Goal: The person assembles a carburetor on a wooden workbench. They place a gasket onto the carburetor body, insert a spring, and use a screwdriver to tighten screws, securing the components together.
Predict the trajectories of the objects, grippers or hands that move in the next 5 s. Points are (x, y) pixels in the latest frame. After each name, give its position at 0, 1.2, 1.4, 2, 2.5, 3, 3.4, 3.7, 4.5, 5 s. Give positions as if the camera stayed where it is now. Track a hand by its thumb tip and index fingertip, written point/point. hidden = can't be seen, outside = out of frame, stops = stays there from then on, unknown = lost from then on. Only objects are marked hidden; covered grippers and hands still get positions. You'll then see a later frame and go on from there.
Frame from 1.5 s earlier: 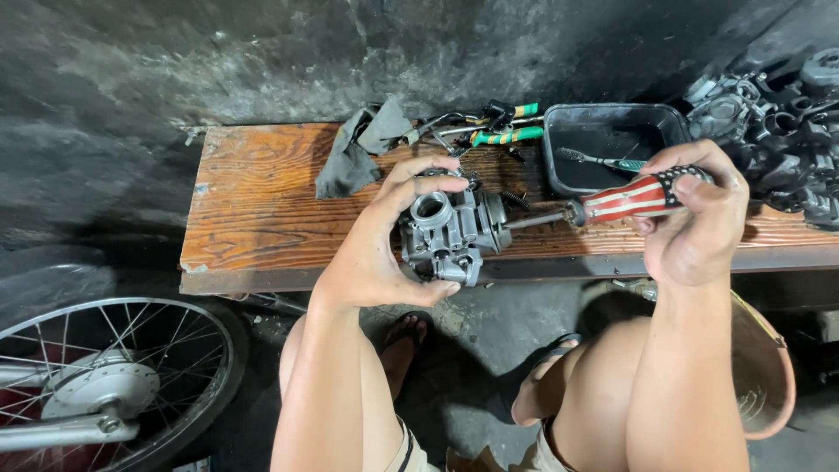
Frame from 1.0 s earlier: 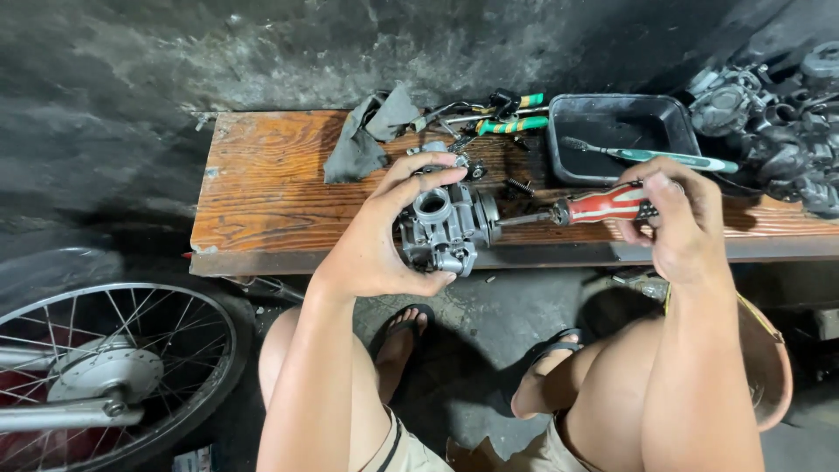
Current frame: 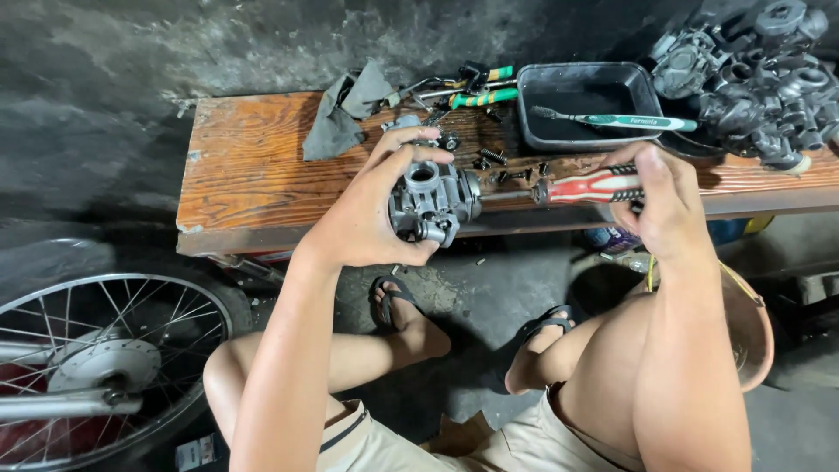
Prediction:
silver carburetor body: (434, 198) (437, 201) (435, 201) (439, 220) (444, 189) (444, 181) (442, 174) (441, 173) (441, 175) (440, 182)
screwdriver with stars-and-stripes handle: (577, 190) (572, 194) (570, 194) (562, 208) (575, 196) (573, 188) (570, 178) (567, 178) (569, 183) (569, 190)
left hand: (432, 247)/(448, 163) (436, 248)/(426, 149) (434, 249)/(426, 161) (450, 256)/(459, 197) (463, 220)/(454, 163) (463, 209)/(451, 156) (464, 199)/(451, 151) (463, 197)/(451, 151) (464, 201)/(449, 153) (461, 210)/(449, 159)
right hand: (648, 156)/(613, 166) (621, 176)/(603, 174) (625, 176)/(612, 163) (605, 201)/(598, 169) (633, 189)/(607, 177) (632, 166)/(606, 179) (622, 162)/(603, 158) (618, 163)/(598, 146) (618, 174)/(601, 151) (604, 196)/(594, 172)

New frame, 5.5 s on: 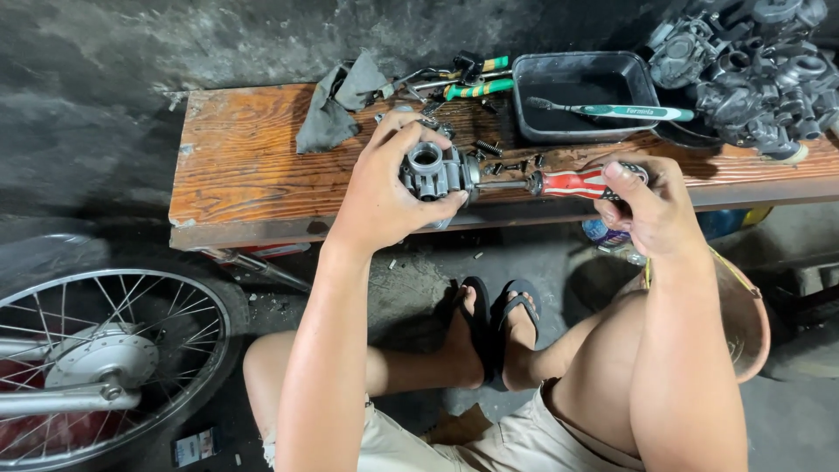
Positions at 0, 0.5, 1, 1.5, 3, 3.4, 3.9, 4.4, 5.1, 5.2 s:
silver carburetor body: (437, 173) (437, 176) (404, 167) (330, 155) (310, 191) (337, 178) (375, 158) (359, 162) (371, 150) (368, 151)
screwdriver with stars-and-stripes handle: (568, 184) (581, 170) (632, 174) (608, 163) stops
left hand: (458, 202)/(445, 150) (459, 207)/(444, 154) (424, 179)/(388, 126) (294, 162)/(308, 135) (292, 194)/(275, 182) (342, 178)/(309, 172) (396, 171)/(345, 166) (370, 171)/(327, 172) (400, 182)/(347, 126) (398, 182)/(348, 130)
right hand: (614, 170)/(608, 179) (628, 154)/(608, 158) (677, 173)/(674, 164) (632, 194)/(646, 158) (434, 152)/(424, 126) (438, 148)/(433, 129) (447, 163)/(461, 139) (459, 170)/(468, 149) stops

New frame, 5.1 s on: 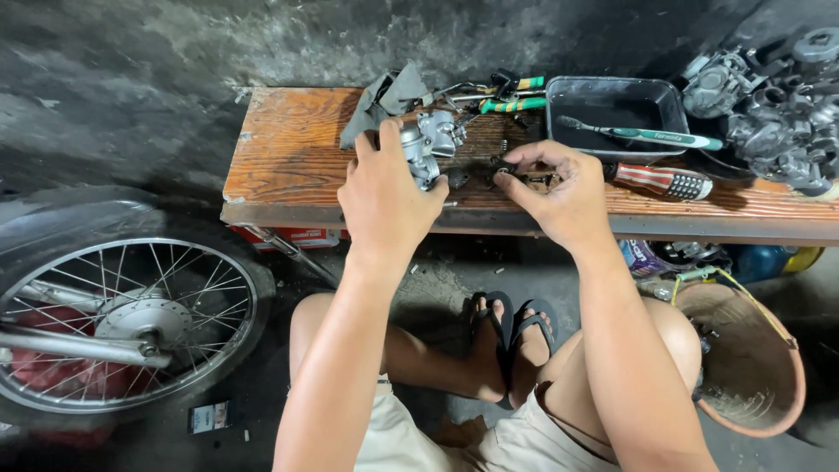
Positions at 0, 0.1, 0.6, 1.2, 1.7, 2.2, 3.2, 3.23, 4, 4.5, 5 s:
silver carburetor body: (416, 155) (413, 155) (410, 176) (433, 183) (441, 208) (442, 200) (437, 178) (438, 179) (434, 183) (423, 184) (430, 187)
coil spring with black base: (503, 157) (504, 156) (508, 142) (511, 138) (518, 137) (513, 139) (509, 141) (509, 141) (467, 148) (449, 148) (439, 148)
left hand: (438, 186)/(397, 131) (437, 185)/(397, 135) (413, 184)/(379, 138) (453, 208)/(403, 149) (456, 234)/(410, 194) (456, 226)/(419, 220) (455, 208)/(410, 196) (460, 208)/(415, 197) (474, 218)/(410, 157) (461, 205)/(422, 146) (428, 161)/(429, 154)
right hand: (497, 180)/(507, 162) (497, 181)/(506, 165) (499, 164)/(510, 150) (504, 156)/(518, 144) (512, 156)/(525, 144) (507, 160)/(520, 146) (502, 163)/(517, 151) (502, 163)/(516, 150) (458, 176)/(467, 164) (453, 177)/(459, 158) (452, 170)/(457, 152)

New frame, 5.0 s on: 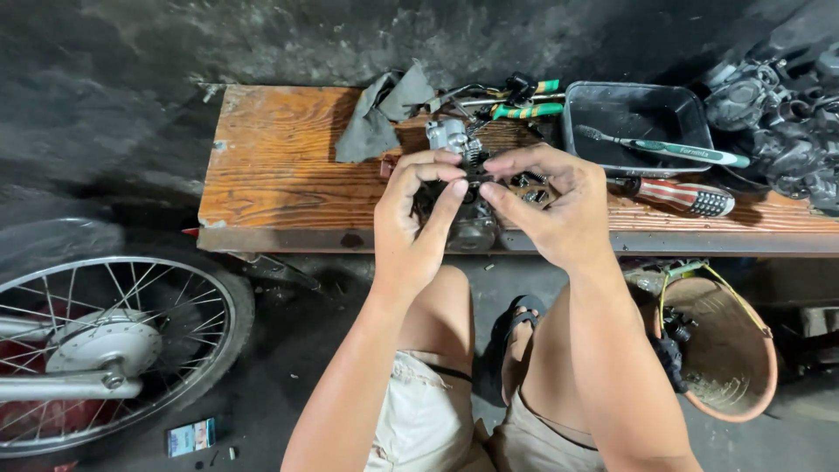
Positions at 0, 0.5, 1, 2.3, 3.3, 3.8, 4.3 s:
silver carburetor body: (465, 214) (464, 209) (448, 207) (458, 204) (489, 206) stops
coil spring with black base: (473, 165) (470, 170) (457, 191) (470, 193) (510, 207) stops
left hand: (463, 184)/(463, 174) (455, 184)/(461, 181) (484, 227)/(448, 153) (494, 259)/(446, 142) (507, 266)/(485, 154) (508, 259)/(472, 152) (506, 258)/(471, 151)
right hand: (485, 190)/(491, 169) (479, 191)/(480, 175) (480, 190)/(481, 194) (477, 214)/(473, 193) (512, 226)/(515, 200) (514, 224)/(516, 206) (511, 223)/(507, 206)

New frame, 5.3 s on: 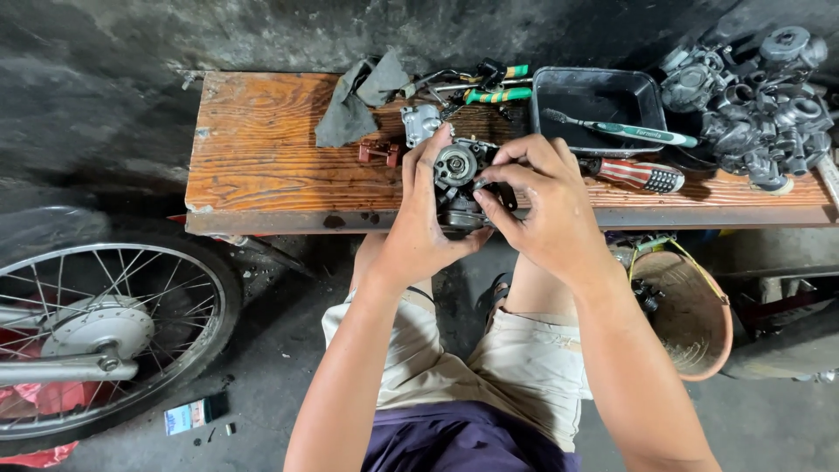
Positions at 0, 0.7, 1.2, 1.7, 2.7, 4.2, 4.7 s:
silver carburetor body: (463, 184) (464, 177) (471, 179) (472, 181) (475, 181) (478, 187) (473, 198)
left hand: (486, 231)/(446, 124) (460, 192)/(440, 123) (463, 195)/(453, 136) (465, 200)/(457, 141) (472, 199)/(464, 140) (474, 199)/(465, 147) (470, 208)/(455, 166)
right hand: (478, 192)/(483, 183) (482, 188)/(485, 182) (484, 193)/(490, 191) (483, 195)/(491, 195) (487, 194)/(496, 192) (494, 203)/(516, 175) (491, 211)/(515, 183)

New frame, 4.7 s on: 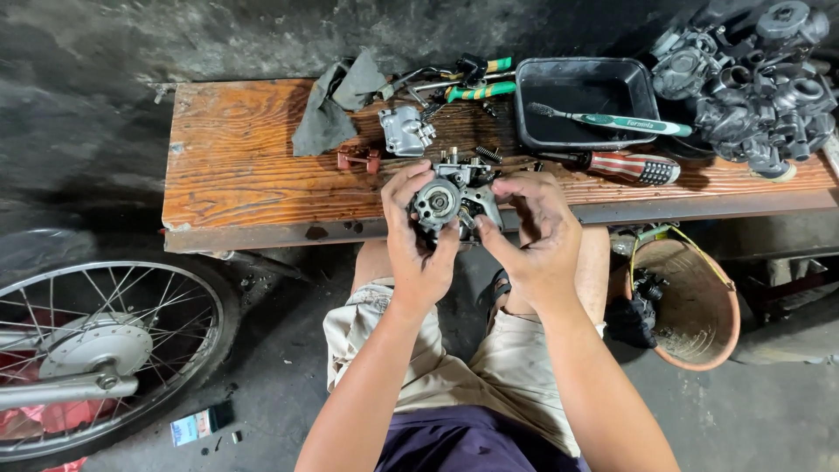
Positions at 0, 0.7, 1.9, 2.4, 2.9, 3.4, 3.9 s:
silver carburetor body: (454, 205) (460, 209) (445, 188) (437, 188) (319, 188) (351, 192) (448, 168)
left hand: (451, 215)/(432, 174) (457, 221)/(438, 183) (444, 202)/(424, 157) (440, 198)/(417, 153) (326, 196)/(273, 167) (357, 201)/(317, 166) (453, 179)/(426, 132)
right hand: (474, 217)/(498, 187) (488, 225)/(506, 193) (457, 199)/(485, 170) (467, 192)/(483, 166) (472, 171)/(466, 159) (419, 182)/(419, 164) (528, 159)/(529, 143)

